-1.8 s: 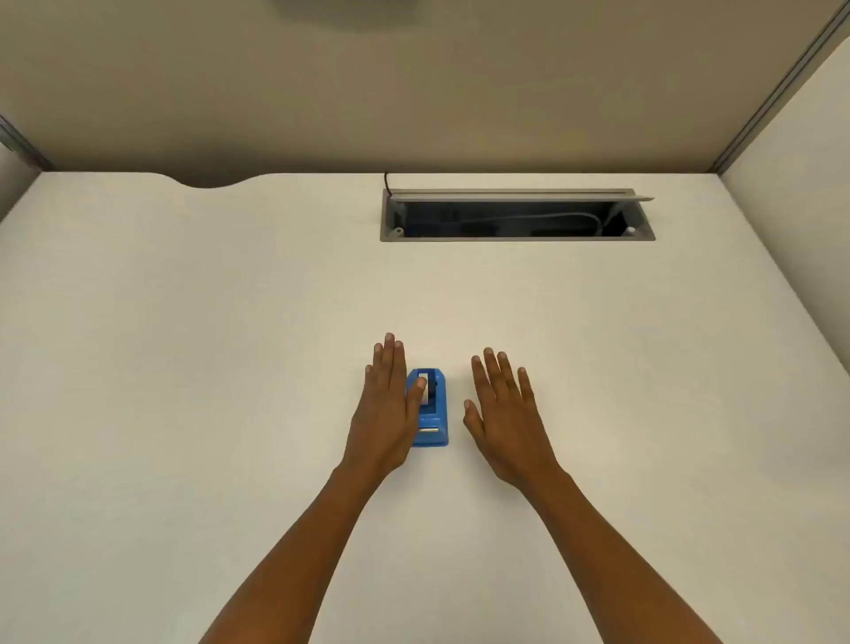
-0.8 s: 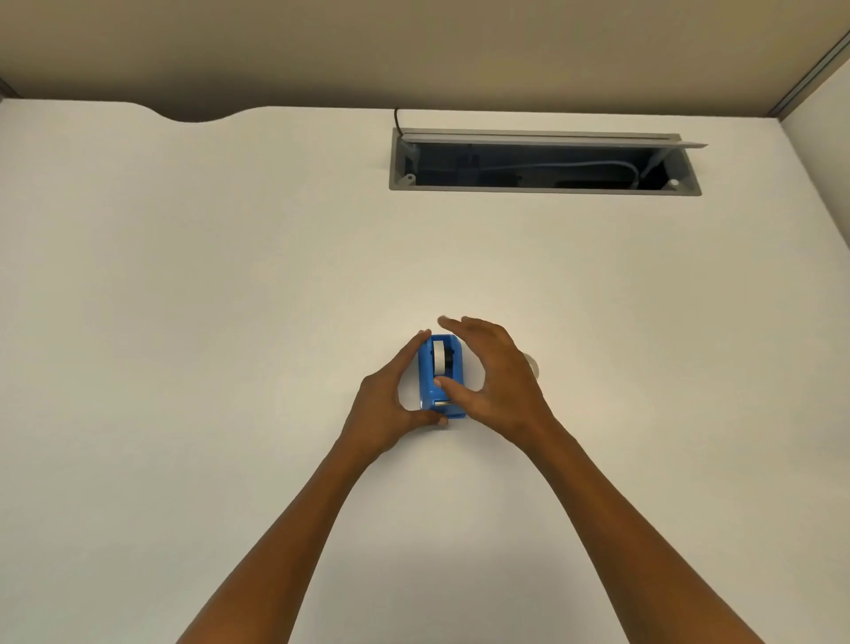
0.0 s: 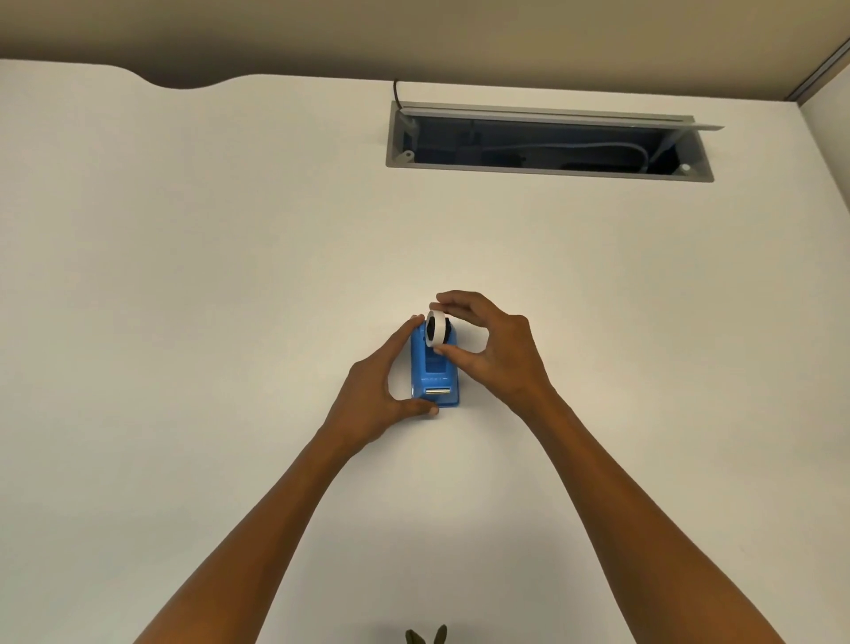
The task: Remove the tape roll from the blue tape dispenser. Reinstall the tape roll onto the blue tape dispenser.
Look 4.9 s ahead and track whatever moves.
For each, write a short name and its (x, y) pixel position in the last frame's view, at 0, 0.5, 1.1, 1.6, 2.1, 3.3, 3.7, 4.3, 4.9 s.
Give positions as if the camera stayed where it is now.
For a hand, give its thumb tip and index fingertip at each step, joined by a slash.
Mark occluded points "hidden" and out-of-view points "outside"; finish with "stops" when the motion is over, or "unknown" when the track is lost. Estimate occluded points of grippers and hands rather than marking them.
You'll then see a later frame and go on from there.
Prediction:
thin white tape roll: (437, 328) (442, 322) (452, 312) (452, 300) (419, 276) (433, 281) stops
black plastic spindle: (442, 328) (448, 322) (465, 312) (467, 303) (476, 305) (465, 318) (448, 325) (464, 329) (462, 324)
clear tape roll: (517, 357) (517, 357) (517, 357) (517, 357) (517, 357) (517, 357) (519, 365) (500, 325) (470, 325)
left hand: (441, 407)/(421, 316) (430, 337)/(418, 293) (463, 340)/(455, 283) (461, 322)/(460, 280) (434, 294)/(423, 254) (465, 330)/(465, 297) (449, 341)/(444, 305) (463, 348)/(461, 308) (459, 339)/(460, 305)
right hand: (436, 351)/(443, 298) (442, 344)/(444, 298) (467, 330)/(462, 294) (466, 316)/(458, 294) (477, 317)/(485, 277) (491, 330)/(498, 293) (499, 386)/(496, 342) (507, 311)/(493, 293) (464, 354)/(464, 306)

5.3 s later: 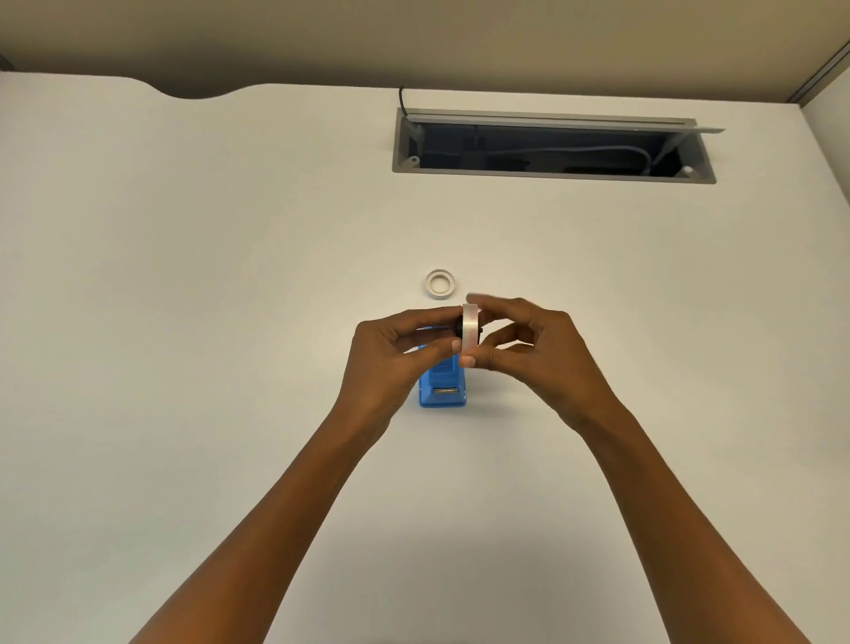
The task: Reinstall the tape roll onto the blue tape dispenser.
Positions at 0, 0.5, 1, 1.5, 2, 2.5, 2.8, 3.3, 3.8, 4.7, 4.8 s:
black plastic spindle: (461, 327) (472, 360) (448, 338) (437, 338) stops
clear tape roll: (470, 329) (463, 360) (456, 341) (443, 340) (444, 335) (442, 339) (441, 341) (443, 339) (442, 339) (443, 332) (442, 331)
left hand: (459, 341)/(462, 310) (452, 370)/(456, 343) (447, 365)/(444, 320) (436, 355)/(420, 308) (441, 347)/(430, 319) (443, 350)/(425, 312) (440, 351)/(431, 318) (443, 347)/(428, 317) (446, 353)/(433, 321) (448, 346)/(435, 314) (447, 344)/(432, 308)
right hand: (459, 361)/(465, 298) (477, 372)/(473, 337) (471, 354)/(462, 325) (449, 347)/(451, 323) (452, 342)/(453, 320) (454, 348)/(451, 324) (454, 341)/(454, 334) (447, 342)/(445, 309) (443, 340)/(440, 317) (443, 322)/(443, 312) (442, 335)/(443, 325)

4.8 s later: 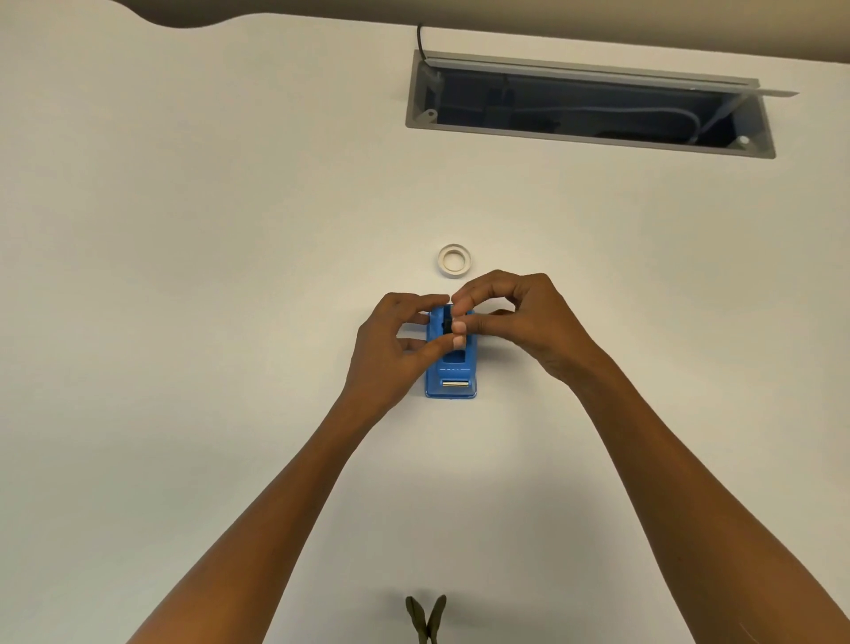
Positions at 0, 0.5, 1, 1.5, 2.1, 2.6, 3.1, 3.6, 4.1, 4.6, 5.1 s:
left hand: (460, 332)/(446, 292) (461, 341)/(445, 295) (461, 340)/(449, 299) (461, 338)/(450, 303) (460, 333)/(450, 301) (462, 335)/(451, 301) (459, 333)/(447, 302) (457, 331)/(444, 301) (461, 337)/(447, 304) (463, 340)/(450, 301) (470, 401)/(462, 290)
right hand: (456, 321)/(458, 310) (456, 301)/(456, 301) (457, 322)/(459, 309) (459, 315)/(459, 309) (465, 312)/(461, 306) (466, 311)/(461, 315) (461, 315)/(461, 313) (464, 313)/(463, 313) (475, 316)/(467, 320) (467, 312)/(467, 316) (464, 335)/(470, 336)

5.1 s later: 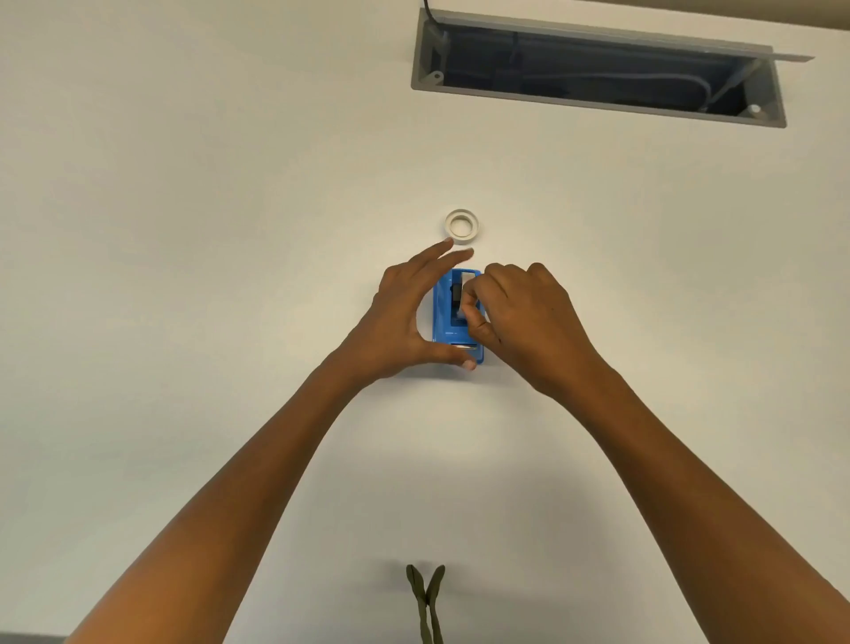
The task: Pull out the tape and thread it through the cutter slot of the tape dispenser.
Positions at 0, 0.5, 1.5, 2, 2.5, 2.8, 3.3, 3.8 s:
clear tape roll: (467, 284) (480, 297) stops
left hand: (479, 363)/(473, 250) (472, 378)/(477, 264) (483, 362)/(459, 261) (481, 361)/(459, 258) (480, 362)/(455, 254) (483, 364)/(456, 256) (482, 367)/(457, 263) (472, 368)/(452, 272)
right hand: (473, 298)/(479, 300) (483, 325)/(491, 321) (484, 344)/(494, 340) (479, 344)/(492, 336) (497, 341)/(491, 342) (503, 354)/(502, 352) (516, 316)/(492, 275) (464, 374)/(477, 323)

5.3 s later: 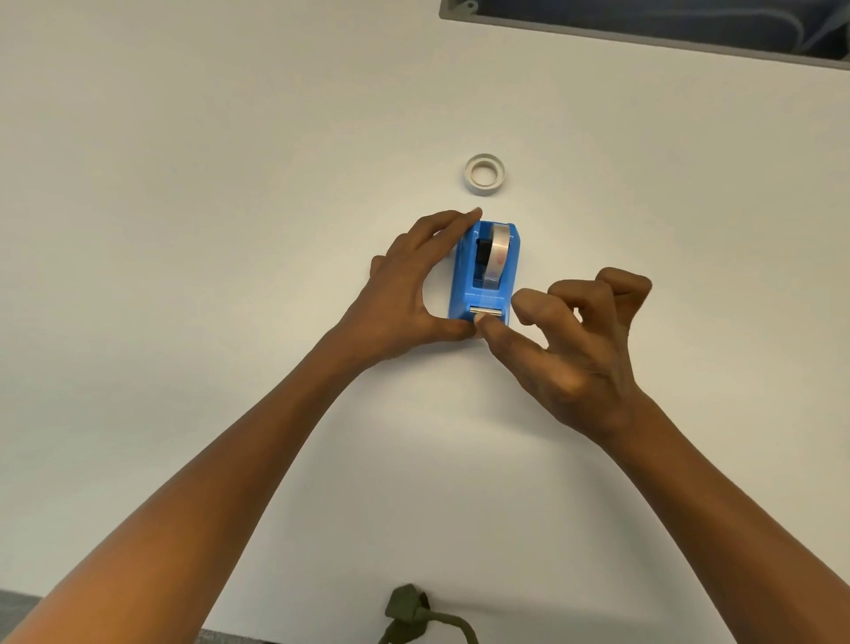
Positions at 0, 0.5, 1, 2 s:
left hand: (487, 324)/(474, 210) (488, 321)/(474, 212) (494, 324)/(479, 209) (462, 321)/(458, 224)

